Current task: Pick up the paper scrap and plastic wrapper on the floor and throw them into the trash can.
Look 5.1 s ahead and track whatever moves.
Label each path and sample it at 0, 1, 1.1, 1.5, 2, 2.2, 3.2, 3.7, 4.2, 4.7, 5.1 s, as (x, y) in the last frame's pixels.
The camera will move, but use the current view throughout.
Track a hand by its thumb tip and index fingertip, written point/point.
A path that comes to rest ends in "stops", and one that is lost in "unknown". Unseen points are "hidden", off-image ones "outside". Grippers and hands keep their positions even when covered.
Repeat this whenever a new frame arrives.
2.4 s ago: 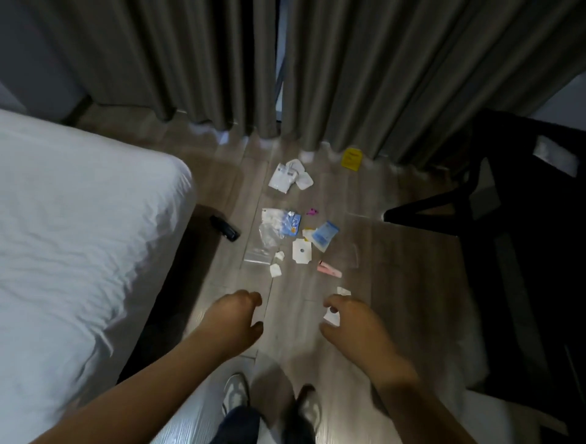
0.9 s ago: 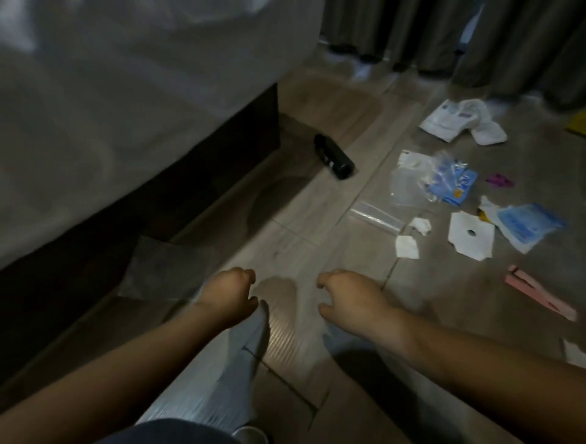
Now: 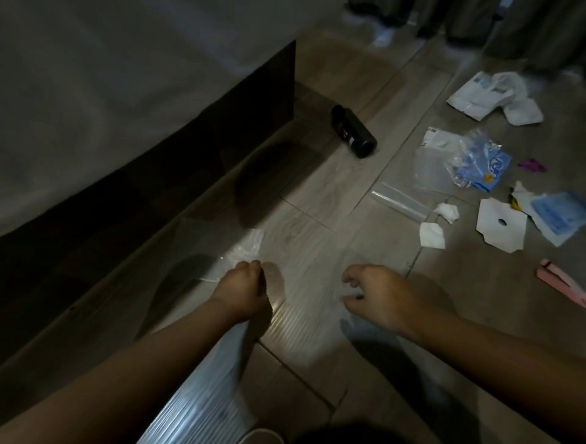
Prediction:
large clear plastic bag: (218, 252) (391, 262) (385, 261) (404, 262) (446, 209) (439, 214) (469, 206) (458, 206) (459, 214) (462, 249) (459, 247)
small frosted plastic pouch: (434, 171) (434, 171) (434, 171) (434, 171) (434, 171) (434, 171) (434, 171) (436, 165) (431, 184) (428, 221) (425, 222)
pink paper wrapper: (562, 282) (562, 282) (562, 282) (562, 282) (562, 282) (562, 282) (562, 282) (562, 282) (562, 282) (562, 282) (537, 270)
left hand: (268, 291)/(264, 273) (405, 297)/(411, 263) (389, 296)/(398, 251) (390, 273)/(399, 240) (431, 228)/(430, 188) (437, 247)/(429, 193) (461, 223)/(455, 190) (454, 223)/(448, 187) (452, 225)/(440, 209) (449, 263)/(439, 250) (447, 264)/(439, 246)
right hand: (341, 295)/(340, 273) (496, 332)/(496, 324) (486, 318)/(487, 304) (470, 276)/(482, 257) (468, 266)/(484, 247) (466, 267)/(482, 248) (466, 268)/(481, 247) (464, 268)/(480, 249) (467, 268)/(483, 248) (539, 287)/(548, 275) (533, 280)/(555, 270)

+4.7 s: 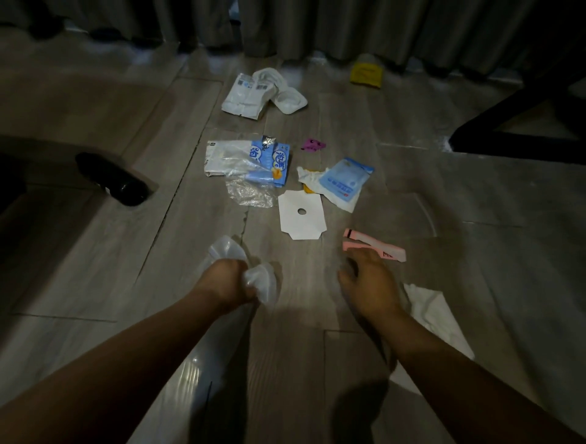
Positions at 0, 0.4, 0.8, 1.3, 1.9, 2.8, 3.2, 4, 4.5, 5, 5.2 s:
large clear plastic bag: (245, 276) (246, 274) (243, 277) (246, 274) (238, 301) (220, 374) (217, 373) (216, 373) (223, 378) (240, 378) (263, 393)
pink paper wrapper: (375, 246) (343, 244) (327, 274) (327, 274) (327, 274) (319, 405) (298, 344) (378, 368) (369, 352) (384, 363) (439, 420)
white card with hole: (302, 214) (302, 214) (302, 214) (300, 219) (298, 300) (293, 344) (289, 342) (354, 374) (354, 367) (365, 378) (415, 433)
wide clear zip bag: (401, 215) (401, 215) (401, 215) (401, 215) (401, 215) (401, 215) (401, 215) (401, 215) (382, 325) (394, 386) (401, 419)
light blue wipe packet: (346, 179) (346, 179) (346, 179) (343, 180) (345, 240) (342, 268) stops
white and yellow snack wrapper: (313, 181) (313, 181) (313, 181) (310, 183) (307, 247) (305, 286) stops
left hand: (260, 286)/(249, 274) (261, 285)/(251, 267) (263, 284)/(252, 263) (261, 283)/(253, 261) (255, 309)/(247, 286) (243, 370)/(238, 349) (241, 375)/(236, 353) (240, 374)/(238, 354) (246, 378)/(243, 361) (259, 380)/(256, 362) (286, 392)/(282, 366)
right hand: (340, 266)/(346, 249) (341, 256)/(355, 236) (327, 221)/(335, 207) (302, 220)/(319, 197) (300, 302)/(317, 264) (329, 413)/(331, 412) (285, 356)/(312, 311) (358, 386)/(368, 369) (347, 373)/(387, 319) (364, 380)/(385, 350) (415, 441)/(436, 399)

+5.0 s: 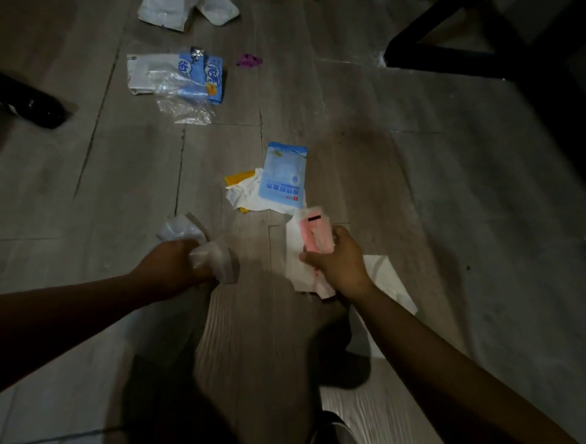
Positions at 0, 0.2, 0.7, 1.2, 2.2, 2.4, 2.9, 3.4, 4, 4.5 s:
large clear plastic bag: (194, 267) (217, 274) (224, 275) (221, 272) (184, 72) outside hidden hidden hidden hidden
pink paper wrapper: (317, 240) (356, 269) (356, 292) (342, 280) (347, 50) outside hidden hidden hidden hidden
white card with hole: (302, 254) (339, 281) (344, 294) (330, 293) (318, 48) outside hidden hidden hidden hidden
wide clear zip bag: (320, 247) (322, 263) (318, 277) (301, 283) hidden hidden hidden hidden hidden hidden
crumpled white tissue: (385, 293) (385, 293) (376, 344) (371, 350) (365, 129) outside hidden hidden hidden hidden
left hand: (212, 266)/(209, 255) (236, 270)/(231, 254) (243, 268)/(239, 249) (240, 265)/(237, 248) (205, 20)/outside outside unknown
right hand: (300, 252)/(318, 231) (337, 282)/(354, 255) (339, 312)/(380, 255) (331, 292)/(342, 257) (320, 61)/(342, 6) outside unknown

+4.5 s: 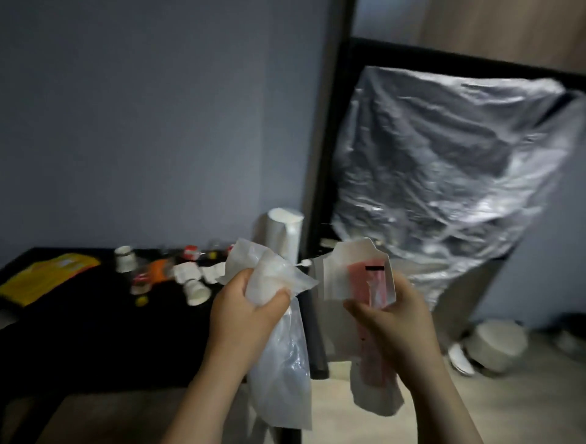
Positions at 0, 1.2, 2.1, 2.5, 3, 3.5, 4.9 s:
large clear plastic bag: (277, 330) outside outside outside outside outside outside
pink paper wrapper: (370, 295) outside outside outside outside outside outside
white card with hole: (346, 298) outside outside outside outside outside outside
crumpled white tissue: (377, 395) outside outside outside outside outside outside
left hand: (285, 293)/(276, 291) outside outside outside outside outside outside
right hand: (348, 306)/(355, 283) outside outside outside outside outside outside

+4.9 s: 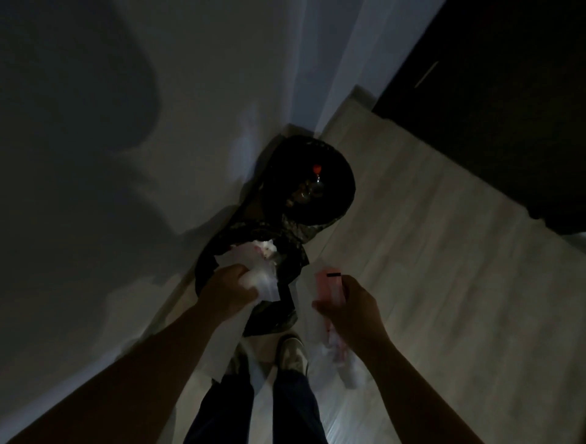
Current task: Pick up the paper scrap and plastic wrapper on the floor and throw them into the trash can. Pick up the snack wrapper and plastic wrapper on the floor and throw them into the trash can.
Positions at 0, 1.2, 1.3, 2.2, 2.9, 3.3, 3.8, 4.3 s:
large clear plastic bag: (249, 284) (245, 296) (245, 296) (245, 296) hidden hidden hidden hidden
pink paper wrapper: (331, 295) (231, 267) (231, 267) (231, 267) hidden hidden hidden hidden
white card with hole: (313, 298) (253, 264) (253, 264) (253, 264) hidden hidden hidden hidden
crumpled white tissue: (348, 371) (269, 286) (271, 281) (271, 281) hidden hidden hidden hidden
left hand: (256, 288)/(250, 276) (216, 293)/(212, 292) (215, 293)/(212, 289) outside unknown
right hand: (312, 302)/(326, 279) (265, 276)/(283, 252) (270, 277)/(280, 260) outside/(80, 322) unknown

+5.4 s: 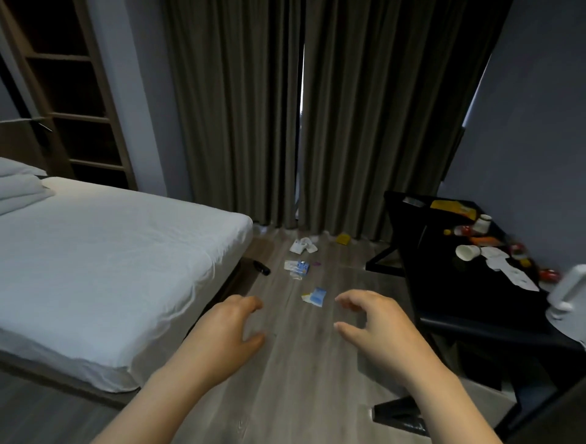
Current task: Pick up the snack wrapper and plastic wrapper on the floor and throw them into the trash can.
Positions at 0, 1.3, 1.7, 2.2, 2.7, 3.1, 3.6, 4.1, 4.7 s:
left hand: (267, 329)/(266, 298) (258, 201)/(258, 197) (268, 188)/(268, 185) (280, 183)/(281, 182) (288, 192)/(291, 193) (295, 219)/(297, 219) (297, 266)/(300, 265) (295, 280)/(296, 280) (289, 279)/(291, 278)
right hand: (332, 324)/(330, 297) (289, 201)/(290, 196) (294, 191)/(294, 186) (302, 189)/(305, 187) (305, 196)/(312, 195) (310, 225)/(319, 223) (307, 277)/(317, 274) (307, 296)/(318, 286) (302, 294)/(315, 289)

